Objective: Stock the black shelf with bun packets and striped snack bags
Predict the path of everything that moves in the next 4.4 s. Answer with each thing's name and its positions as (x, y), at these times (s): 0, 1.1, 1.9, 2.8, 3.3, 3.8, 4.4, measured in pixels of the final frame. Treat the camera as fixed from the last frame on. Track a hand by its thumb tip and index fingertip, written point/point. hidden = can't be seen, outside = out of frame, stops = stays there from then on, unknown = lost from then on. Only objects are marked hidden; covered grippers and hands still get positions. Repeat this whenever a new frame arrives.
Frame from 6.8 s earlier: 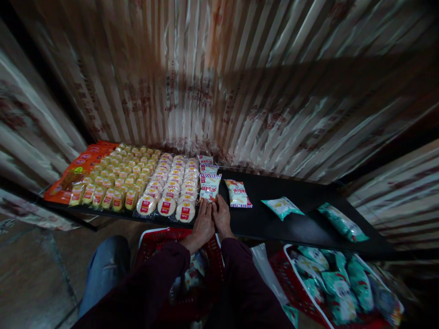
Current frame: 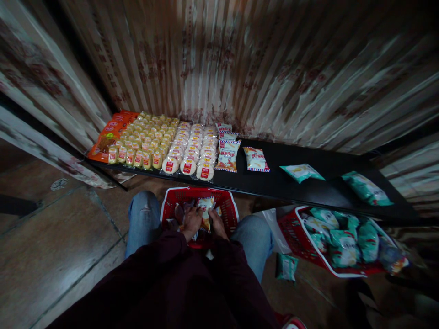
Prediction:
white striped snack bags (stacked pair): (205, 212) (198, 212) (198, 212) (204, 209) (207, 208) (212, 209) (218, 211)

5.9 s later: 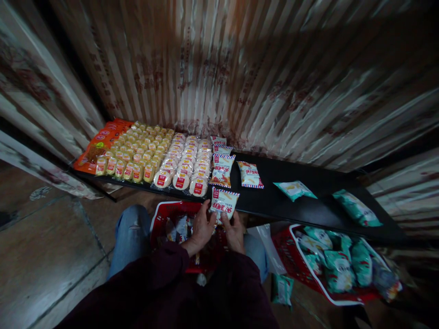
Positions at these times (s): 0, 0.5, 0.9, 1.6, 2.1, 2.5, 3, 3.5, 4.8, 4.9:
white striped snack bags (stacked pair): (224, 205) (226, 193) (228, 186) (226, 178) stops
left hand: (214, 213)/(209, 201) (216, 209)/(217, 195) (220, 202)/(220, 188) (222, 194)/(222, 182) (217, 202)/(223, 184) (219, 205)/(222, 185) (217, 207)/(222, 188) stops
right hand: (223, 212)/(224, 206) (226, 198)/(227, 193) (229, 190)/(229, 187) (229, 183)/(229, 179) (228, 182)/(234, 176) (227, 181)/(230, 175) (226, 181)/(231, 175) (227, 185)/(235, 180) stops

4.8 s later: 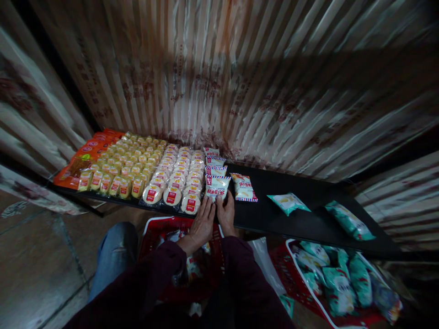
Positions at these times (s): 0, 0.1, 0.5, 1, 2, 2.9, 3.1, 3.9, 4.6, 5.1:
left hand: (208, 221)/(215, 205) (208, 221)/(215, 205) (206, 221)/(215, 206) (207, 223)/(216, 208) (207, 225)/(215, 210) (207, 230)/(216, 216) (207, 231)/(216, 217) (208, 226)/(216, 212) stops

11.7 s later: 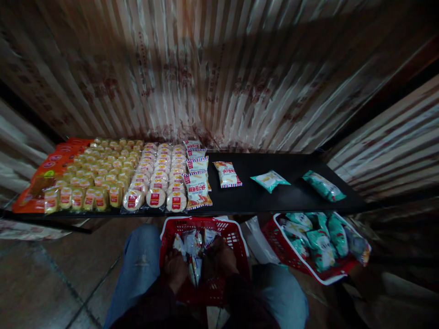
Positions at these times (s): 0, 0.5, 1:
right hand: (219, 251)/(218, 240) (224, 243)/(221, 231) (220, 247)/(218, 238)

